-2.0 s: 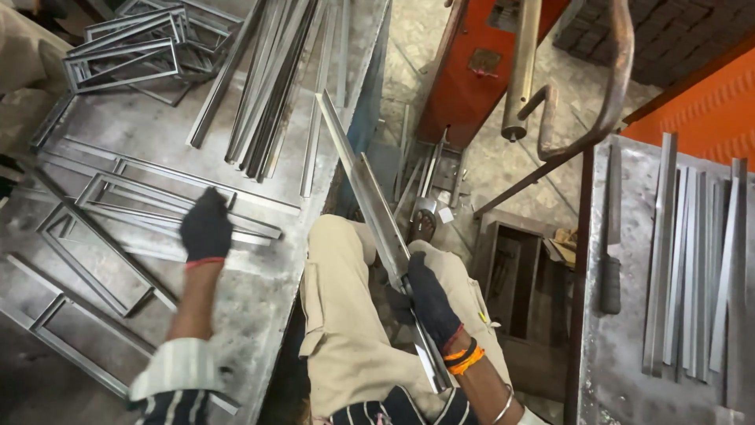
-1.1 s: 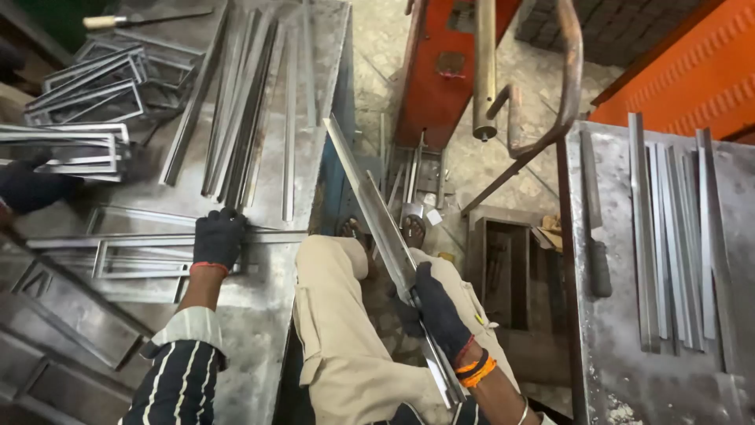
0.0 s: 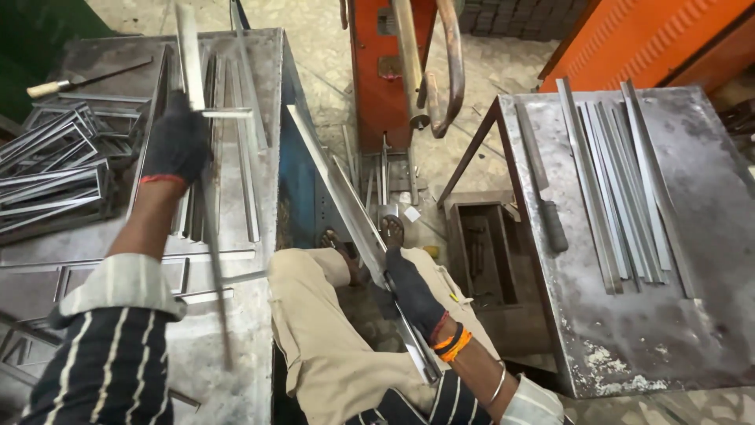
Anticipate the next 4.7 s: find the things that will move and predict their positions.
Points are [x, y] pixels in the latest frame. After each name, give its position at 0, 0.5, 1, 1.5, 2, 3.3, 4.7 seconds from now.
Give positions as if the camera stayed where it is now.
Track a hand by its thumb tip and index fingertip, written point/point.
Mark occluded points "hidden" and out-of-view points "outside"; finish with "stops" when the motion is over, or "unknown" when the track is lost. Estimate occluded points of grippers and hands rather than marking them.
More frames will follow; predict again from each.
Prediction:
flat metal gauge plate: [357, 224] [357, 216] [373, 216] hidden hidden hidden hidden
long metal angle strip: [360, 242] [372, 235] [383, 236] [496, 271] [514, 217] [479, 112] [496, 258]
rectangular metal frame with long rail: [210, 189] [316, 209] [333, 211] [444, 237] [469, 176] [448, 72] [446, 232]
left hand: [199, 116]/[192, 101] [269, 135]/[268, 132] [295, 139]/[305, 147] [400, 229]/[376, 179] [418, 186]/[399, 131] [409, 108]/[411, 110] [398, 254]/[399, 242]
right hand: [393, 248]/[370, 275] [387, 264]/[376, 272] [399, 252]/[391, 280] [479, 291]/[442, 280] [479, 244]/[439, 260] [470, 135]/[457, 155] [442, 303]/[435, 281]

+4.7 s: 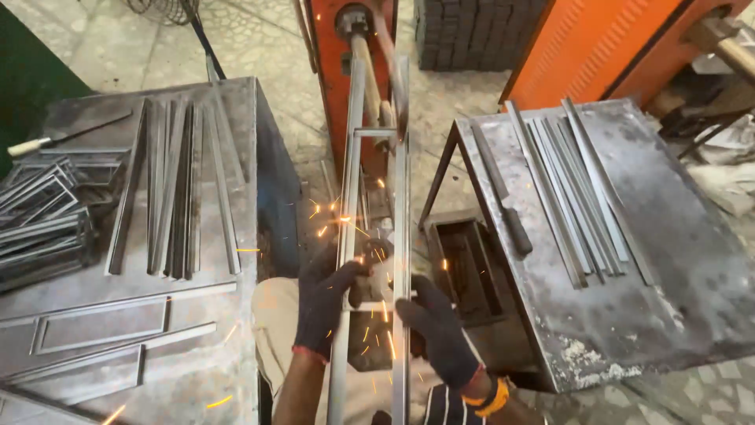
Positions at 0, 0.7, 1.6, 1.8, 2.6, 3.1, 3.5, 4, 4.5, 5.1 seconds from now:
flat metal gauge plate: hidden [255, 391] [349, 271] [357, 264] [272, 246] [275, 221] [238, 310] [254, 299] [280, 264] [318, 248]
long metal angle strip: [401, 236] [119, 402] hidden hidden hidden outside outside outside outside hidden
rectangular metal frame with long rail: [363, 222] outside outside outside outside outside outside outside outside hidden
long metal angle strip: [223, 189] hidden [219, 177] [215, 192] [254, 222] [273, 223] [255, 322] [270, 318] [289, 283] [321, 265]
rectangular metal frame with long rail: [47, 407] [47, 407] [47, 407] [47, 407] [47, 407] [47, 407] [47, 407] [51, 402] [112, 323] [275, 249]
left hand: [354, 262]/[355, 252] outside [229, 256]/[223, 260] [233, 272]/[231, 275] [269, 270]/[280, 271] [253, 263]/[271, 255] [214, 289]/[237, 282] [134, 380]/[140, 380] [121, 290]/[125, 288] [230, 186]/[231, 176]
right hand: [398, 303]/[393, 285] [299, 388]/[302, 388] [355, 296]/[354, 283] [363, 283]/[359, 271] [287, 275]/[298, 260] [282, 260]/[293, 237] [283, 321]/[275, 325] [301, 303]/[292, 336] [323, 283]/[311, 321] [350, 293]/[346, 313]

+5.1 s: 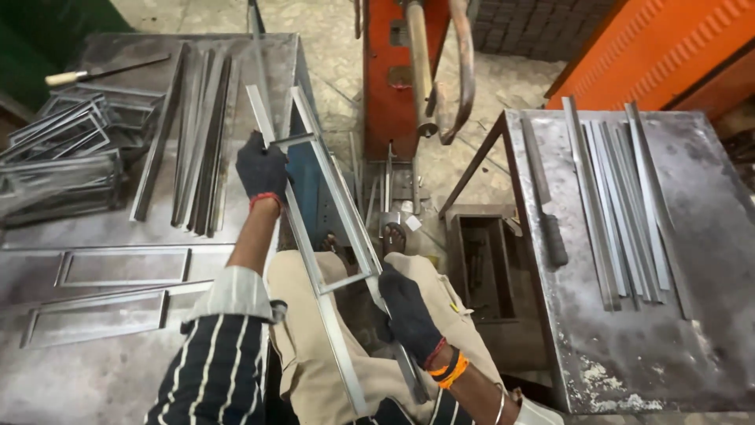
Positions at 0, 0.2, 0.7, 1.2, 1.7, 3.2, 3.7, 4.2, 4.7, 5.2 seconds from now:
flat metal gauge plate: [356, 224] hidden hidden hidden hidden hidden hidden hidden hidden [340, 222]
long metal angle strip: [356, 242] [379, 239] [456, 226] [461, 202] [462, 166] [447, 221] [454, 191] [462, 123] [453, 151] [332, 241]
rectangular metal frame with long rail: [313, 218] [342, 223] [435, 194] [444, 171] [448, 129] [427, 184] [434, 155] [437, 87] [424, 116] [291, 232]
left hand: [272, 147]/[274, 136] [301, 145]/[301, 126] [407, 190]/[416, 184] [413, 180]/[420, 164] [416, 170]/[419, 150] [395, 231]/[402, 213] [403, 192]/[407, 178] [412, 122]/[416, 121] [404, 144]/[407, 142] [304, 268]/[295, 244]
right hand: [384, 275]/[376, 294] [407, 271]/[395, 290] [471, 275]/[451, 303] [471, 266]/[452, 292] [470, 219]/[455, 234] [443, 276]/[433, 263] [458, 242]/[456, 222] [470, 156]/[454, 162] [464, 188]/[460, 176] [342, 269]/[354, 280]

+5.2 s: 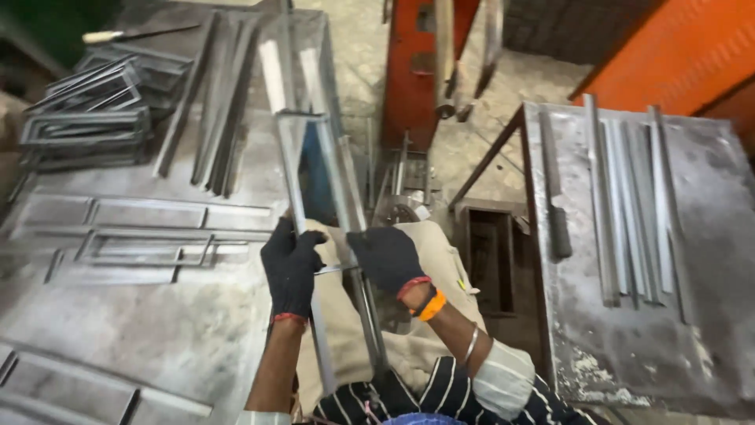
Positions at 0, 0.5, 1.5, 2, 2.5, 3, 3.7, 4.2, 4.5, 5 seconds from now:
flat metal gauge plate: [354, 195] [273, 322] [346, 203] [353, 211] [346, 210] [353, 150] [338, 183] [287, 206] [284, 212] [316, 217]
long metal angle strip: [100, 375] [124, 331] [89, 329] stops
rectangular metal frame with long rail: [65, 396] [66, 369] [72, 354] stops
long metal angle strip: [344, 213] [116, 328] hidden hidden hidden hidden hidden hidden hidden hidden
rectangular metal frame with long rail: [309, 195] [81, 365] hidden hidden hidden hidden hidden hidden hidden hidden
long metal angle strip: [247, 114] [247, 114] [247, 114] [262, 123] [275, 138] [342, 133] [338, 208] [285, 223] [288, 233] [319, 236]
left hand: [316, 235]/[309, 211] [101, 371]/[92, 372] [228, 181]/[230, 184] [273, 206]/[272, 212] [308, 195]/[311, 200] [360, 237]/[365, 232] [323, 171]/[329, 165] [258, 185]/[281, 189] [236, 200]/[255, 213] [180, 236]/[188, 230]
right hand: [352, 240]/[362, 253] [294, 328]/[321, 330] [351, 223]/[349, 210] [358, 231]/[355, 216] [346, 227]/[349, 215] [352, 180]/[364, 163] [352, 218]/[359, 205] [320, 238]/[303, 261] [333, 230]/[316, 270] [361, 234]/[340, 270]

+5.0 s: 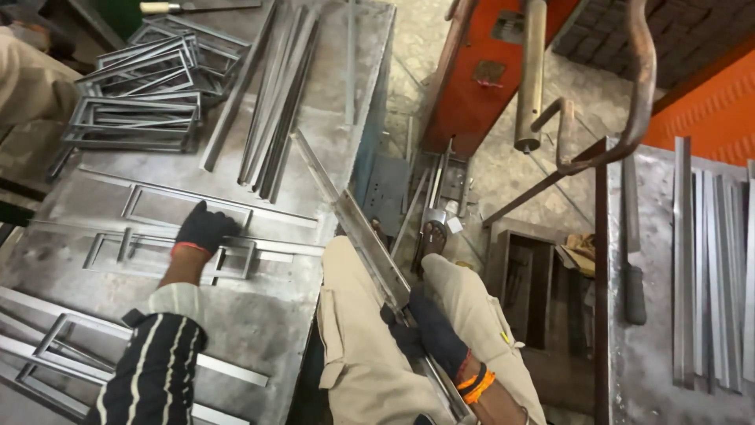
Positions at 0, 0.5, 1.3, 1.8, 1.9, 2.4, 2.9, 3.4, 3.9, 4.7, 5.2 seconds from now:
flat metal gauge plate: [373, 248] [385, 246] [400, 229] [460, 232] hidden hidden hidden hidden hidden hidden hidden
long metal angle strip: [377, 274] [389, 266] [399, 254] [452, 256] [474, 248] [557, 267] [556, 254] [563, 204] [558, 175] [558, 230] [546, 298]
rectangular metal frame with long rail: [183, 250] [189, 247] [330, 199] [447, 236] [492, 242] [632, 261] [624, 240] [645, 179] [633, 131] [612, 212] [609, 300]
left hand: [222, 235]/[231, 229] [214, 232]/[222, 224] [299, 145]/[284, 114] [402, 173]/[402, 155] [426, 186]/[424, 166] [532, 228]/[538, 192] [532, 226]/[529, 177] [535, 199]/[537, 187] [532, 151]/[534, 148] [518, 222]/[523, 213] [502, 290]/[509, 276]
right hand: [419, 275]/[391, 310] [427, 281]/[398, 311] [427, 290]/[400, 307] [472, 291]/[456, 307] [489, 300]/[471, 315] [599, 315]/[552, 329] [584, 308]/[553, 310] [598, 249]/[574, 225] [596, 195]/[567, 195] [559, 291]/[574, 264] [548, 352]/[535, 326]

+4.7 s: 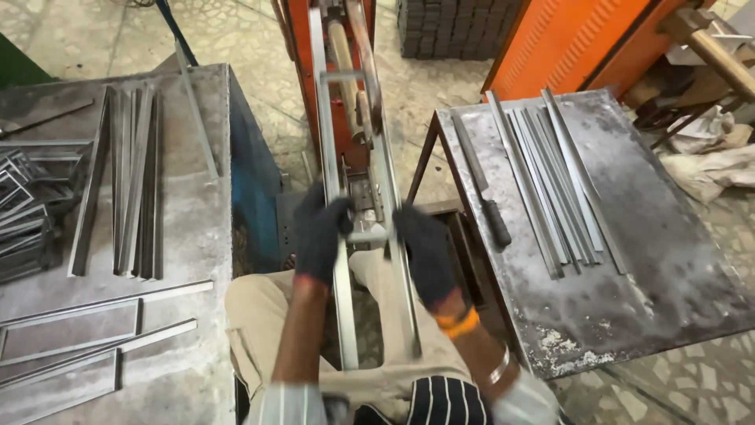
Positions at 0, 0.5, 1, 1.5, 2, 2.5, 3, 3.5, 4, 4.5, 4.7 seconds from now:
flat metal gauge plate: hidden hidden hidden [206, 299] [219, 267] hidden hidden hidden hidden hidden hidden
long metal angle strip: [392, 189] [393, 248] [334, 242] [211, 312] [220, 288] [275, 283] [277, 289] [282, 291] [291, 299] [282, 291] [281, 286]
rectangular metal frame with long rail: [348, 159] [355, 217] [294, 223] [157, 323] [176, 290] [242, 297] [242, 296] [251, 303] stops
left hand: [345, 195]/[347, 187] [345, 255]/[349, 241] [292, 263]/[293, 250] [185, 351]/[176, 337] [198, 329]/[181, 308] [206, 274]/[139, 260] [223, 188]/[198, 193] [222, 190]/[210, 193] [229, 194]/[221, 198] stops
right hand: [400, 236]/[398, 209] [394, 287]/[385, 271] [345, 271]/[330, 265] [228, 326]/[252, 322] [234, 295]/[263, 293] [234, 232]/[253, 232] [235, 235]/[251, 234] [247, 241]/[261, 242] [253, 247]/[265, 247] [463, 208]/[476, 193] [468, 207]/[487, 194]

